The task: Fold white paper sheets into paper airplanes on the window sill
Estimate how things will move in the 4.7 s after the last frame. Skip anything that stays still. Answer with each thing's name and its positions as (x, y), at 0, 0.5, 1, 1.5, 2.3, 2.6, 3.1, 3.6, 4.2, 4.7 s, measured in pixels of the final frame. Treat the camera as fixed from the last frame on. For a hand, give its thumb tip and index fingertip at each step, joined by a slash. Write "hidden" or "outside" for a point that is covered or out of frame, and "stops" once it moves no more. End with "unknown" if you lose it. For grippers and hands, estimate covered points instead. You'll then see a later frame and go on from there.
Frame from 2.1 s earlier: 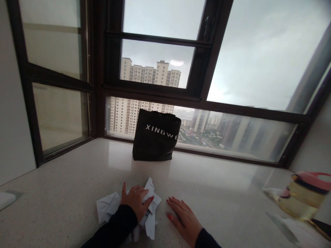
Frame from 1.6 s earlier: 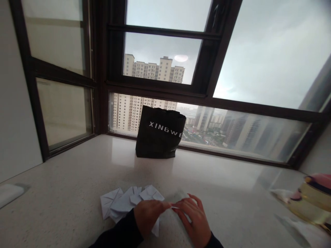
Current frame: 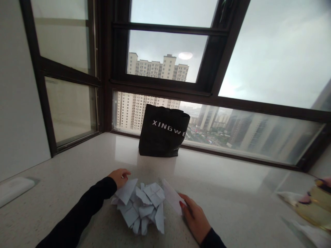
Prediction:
white folded paper boat: (172, 196) (174, 196) (175, 193) (175, 193) (177, 192) (176, 192) (177, 192) (185, 187) (176, 209) (170, 211)
white folded paper boat: hidden hidden hidden hidden hidden hidden (152, 196) (167, 209) (164, 216) (166, 228)
left hand: (126, 175)/(132, 173) (151, 191)/(151, 185) (136, 173)/(138, 161) (163, 223)/(164, 203) (136, 178)/(138, 162) (135, 210)/(153, 207) (148, 199)/(153, 195) (165, 198)/(158, 187) (165, 205)/(165, 192) (166, 208)/(165, 194)
right hand: (182, 204)/(176, 197) (183, 202)/(178, 194) (184, 201)/(179, 193) (185, 201)/(180, 193) (187, 200)/(182, 193) (186, 199)/(181, 193) (186, 199)/(182, 192) (191, 196)/(189, 191) (184, 212)/(177, 217) (174, 210)/(175, 194)

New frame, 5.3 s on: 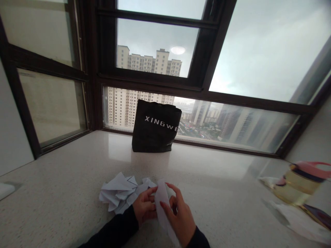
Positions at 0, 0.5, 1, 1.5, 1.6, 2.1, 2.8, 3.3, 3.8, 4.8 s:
white folded paper boat: (163, 200) (163, 199) (167, 193) (168, 191) (169, 192) (168, 191) (169, 191) (173, 189) (174, 186) (176, 195)
white folded paper boat: hidden hidden hidden hidden hidden hidden (147, 191) (159, 178) (154, 182) (172, 195)
left hand: (159, 209)/(162, 189) (159, 196)/(162, 189) (149, 189)/(156, 181) (133, 182)/(138, 178) (130, 174)/(136, 172) (119, 159)/(125, 152) (147, 197)/(144, 192) (152, 193)/(161, 194) (148, 188)/(150, 177) (166, 196)/(174, 194)
right hand: (164, 203)/(167, 186) (166, 200)/(165, 195) (177, 196)/(173, 195) (177, 196)/(172, 194) (177, 195)/(172, 193) (177, 195)/(172, 191) (177, 194)/(173, 193) (178, 192)/(175, 190) (181, 191)/(176, 187) (178, 196)/(177, 189)

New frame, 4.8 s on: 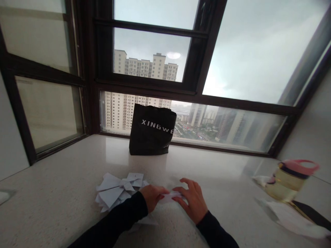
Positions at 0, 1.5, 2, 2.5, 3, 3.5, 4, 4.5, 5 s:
white folded paper boat: (171, 196) (182, 174) (180, 171) stops
white paper airplane: (147, 220) (147, 220) (147, 220) (151, 205) (153, 194) (160, 186) stops
white paper airplane: (109, 183) (109, 183) (109, 183) (109, 183) (112, 182) (116, 182) (111, 169) (150, 200) (153, 198)
right hand: (174, 197)/(173, 190) (188, 174)/(188, 173) (189, 169)/(190, 165) (179, 179)/(177, 173) (160, 202)/(163, 206) (163, 198)/(165, 202) (162, 198)/(164, 203) (163, 201)/(163, 205) (164, 199)/(167, 203)

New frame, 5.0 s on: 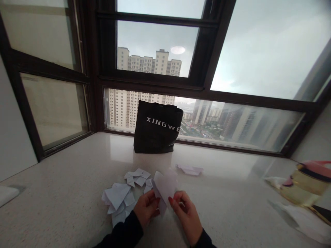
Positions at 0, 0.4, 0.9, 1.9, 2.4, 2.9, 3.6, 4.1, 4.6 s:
white paper airplane: (166, 187) (165, 189) (164, 190) (172, 204) (174, 204) (172, 201) (171, 200) (172, 197) (173, 196)
white paper airplane: (160, 198) (156, 190) hidden hidden hidden hidden hidden hidden hidden
white paper airplane: (117, 195) (117, 195) (117, 195) (117, 195) (117, 195) (120, 190) (126, 178) (159, 196) hidden
left hand: (164, 201)/(165, 193) (164, 203)/(164, 193) (162, 197)/(165, 198) (164, 197)/(173, 209) (168, 213)/(164, 217) (130, 188)/(124, 181) (132, 166)/(132, 168) (165, 204)/(159, 192) (166, 208)/(164, 194)
right hand: (172, 200)/(176, 204) (166, 204)/(170, 211) (165, 205)/(170, 212) (172, 203)/(177, 210) (171, 212)/(168, 211) (173, 199)/(171, 200) (174, 198)/(171, 198) (177, 196)/(174, 193) (176, 197)/(176, 192)

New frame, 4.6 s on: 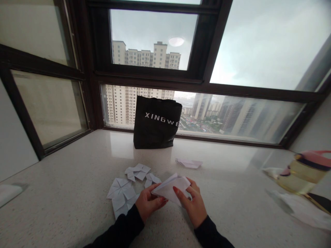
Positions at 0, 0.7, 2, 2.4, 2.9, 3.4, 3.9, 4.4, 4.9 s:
white paper airplane: (172, 189) (172, 190) (175, 204) (193, 182) (195, 174) stops
left hand: (165, 200)/(163, 187) (164, 194)/(167, 191) (169, 200)/(164, 223) (168, 198)/(176, 230) (168, 199)/(174, 234) stops
right hand: (176, 190)/(175, 185) (174, 190)/(175, 184) (177, 201)/(170, 202) (192, 179)/(197, 186) (199, 174)/(203, 180) (199, 173)/(201, 178) (199, 173)/(204, 177) (199, 174)/(205, 176) (199, 174)/(205, 175)

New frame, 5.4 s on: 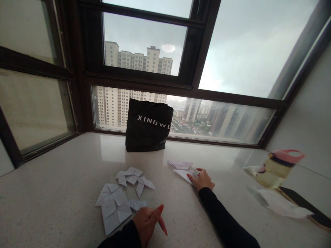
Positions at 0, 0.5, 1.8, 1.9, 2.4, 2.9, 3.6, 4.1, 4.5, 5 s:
white folded paper square: (134, 174) (134, 174) (159, 189) (159, 185) (168, 182) (181, 169) (166, 184) (162, 183) (162, 182) (166, 174)
white folded paper square: (109, 194) (109, 194) (110, 191) (112, 186) (143, 183) (148, 184) (144, 186) (147, 198) (148, 197) (145, 194)
left hand: (162, 204)/(166, 235) (157, 200)/(157, 205) (111, 191)/(104, 186) (112, 183)/(106, 178) (142, 184)/(142, 176) (146, 193)/(148, 188) (145, 189)/(141, 176) (144, 187)/(147, 183) (146, 190)/(146, 185) (144, 188)/(143, 180)
right hand: (190, 174)/(197, 171) (188, 173)/(190, 168) (166, 194)/(164, 198) (168, 194)/(163, 194) (176, 188)/(174, 179) (185, 186)/(188, 173) (173, 191)/(170, 180) (173, 194)/(168, 180) (173, 194)/(168, 180) (173, 195)/(173, 177)

